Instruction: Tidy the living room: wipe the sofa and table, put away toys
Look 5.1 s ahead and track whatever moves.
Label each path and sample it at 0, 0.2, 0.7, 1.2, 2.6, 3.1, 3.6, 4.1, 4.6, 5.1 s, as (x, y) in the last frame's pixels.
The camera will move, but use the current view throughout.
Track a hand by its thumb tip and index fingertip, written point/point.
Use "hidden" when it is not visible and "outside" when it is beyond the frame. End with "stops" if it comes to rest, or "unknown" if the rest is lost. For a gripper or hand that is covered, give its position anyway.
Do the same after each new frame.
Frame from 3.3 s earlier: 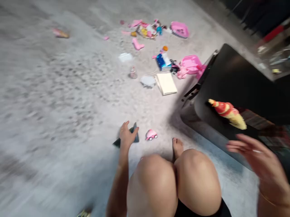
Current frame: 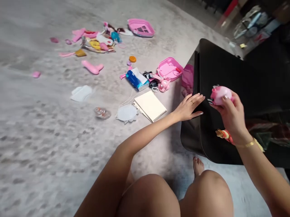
small pink toy car: hidden (219, 86) (202, 91) (147, 129) (146, 131) stops
black-fronted wooden drawer: (196, 81) (198, 80) (178, 82) (171, 80) (168, 78) stops
clear zip bag with teal pieces: hidden hidden (166, 69) (166, 69) (112, 106) (122, 132) (118, 127) stops
thin blue picture book: hidden hidden (178, 73) (178, 73) hidden (78, 91) outside outside outside outside
yellow plastic tray: hidden hidden (170, 92) (170, 92) (170, 92) (170, 92) (166, 87) (175, 86) (192, 70) (166, 69)
left hand: (200, 112)/(204, 100) (197, 106)/(203, 100) (158, 99)/(162, 98) (138, 93)/(144, 93) unknown

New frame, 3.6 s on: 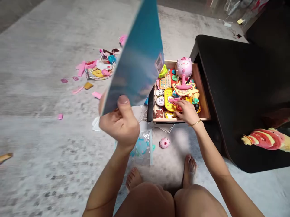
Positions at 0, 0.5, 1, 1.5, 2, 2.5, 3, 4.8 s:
thin blue picture book: (137, 60) (135, 71) (121, 65) (134, 65) (166, 84) (181, 77) (171, 81) (177, 76)
yellow plastic tray: (174, 100) (184, 100) (200, 83) (175, 92) (186, 118) (191, 118) (223, 128) (239, 94)
yellow toy fries carton: (191, 102) (191, 102) (191, 102) (191, 102) (191, 102) (191, 102) hidden (228, 97)
left hand: (121, 96)/(129, 90) (119, 99)/(125, 98) (114, 93)/(124, 88) (124, 91)/(126, 82) (158, 93)/(164, 79) (176, 83)/(187, 70) (175, 91)/(184, 85) (173, 81)/(172, 73)
right hand: (176, 110)/(173, 103) (185, 104)/(179, 100) (212, 84)/(216, 68) (188, 107)/(184, 97) (180, 128)/(172, 126) (184, 123)/(177, 128) (244, 153)/(235, 147) (238, 102)/(224, 92)

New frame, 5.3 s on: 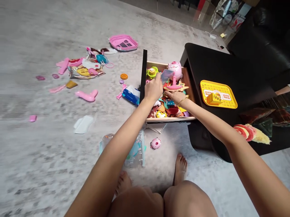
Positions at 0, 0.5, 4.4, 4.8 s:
thin blue picture book: (164, 77) (164, 75) (166, 78) (164, 68)
left hand: (159, 81)/(159, 72) (159, 79)/(158, 72) (161, 79)/(164, 75) (157, 73)/(162, 67)
right hand: (172, 96)/(165, 93) (168, 95)/(164, 90) (151, 107)/(153, 108) (172, 104)/(175, 99)

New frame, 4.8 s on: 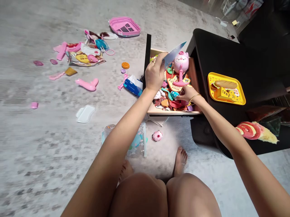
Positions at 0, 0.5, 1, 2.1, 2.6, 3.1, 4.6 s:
thin blue picture book: (171, 56) (172, 56) (180, 69) (175, 61) (175, 62) (173, 59) (164, 47)
blue toy cup with white lid and straw: (175, 95) (174, 87) (229, 68) (220, 73) stops
brown toy cup: hidden (164, 99) (164, 99) (164, 99) (164, 99) (164, 99) (174, 78)
left hand: (164, 61)/(169, 54) (170, 63)/(169, 54) (173, 71)/(178, 67) (167, 65)/(173, 61) (168, 65)/(173, 59) (167, 63)/(170, 56) (157, 57)/(157, 42)
right hand: (176, 97)/(180, 92) (171, 90)/(176, 92) (226, 72)/(230, 67) (178, 87)/(177, 88) (167, 103)/(175, 95) (166, 102)/(161, 94) (172, 82)/(177, 83)

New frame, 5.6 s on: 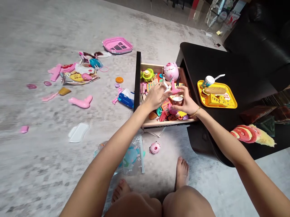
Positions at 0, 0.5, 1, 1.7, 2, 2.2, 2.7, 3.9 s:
thin blue picture book: (148, 89) (148, 89) (148, 89) (158, 88) (157, 88) (156, 86) (155, 86) (157, 85)
brown toy cup: (178, 101) (177, 100) (178, 103) (221, 82) (217, 81) stops
white toy cup lid with straw: (167, 86) (173, 95) (176, 99) (221, 78) (217, 77) stops
left hand: (173, 92)/(173, 87) (179, 99)/(179, 96) (180, 104)/(176, 105) (168, 101)/(167, 88) (159, 99)/(160, 86) (155, 93)/(159, 82) (155, 95)/(156, 83) (156, 95)/(157, 89)
right hand: (171, 107)/(175, 88) (169, 105)/(176, 81) (170, 107)/(168, 89) (214, 83)/(224, 74) (214, 87)/(222, 73) (204, 91)/(201, 89) (177, 100)/(183, 93) unknown

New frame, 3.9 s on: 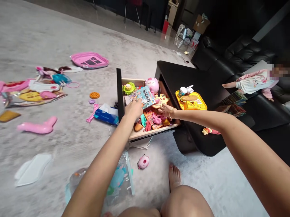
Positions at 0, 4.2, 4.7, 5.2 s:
thin blue picture book: (141, 98) (140, 96) (127, 79) (151, 98)
left hand: (141, 107)/(141, 102) (129, 96)/(130, 91) (120, 83)/(118, 83) (146, 100)/(143, 96)

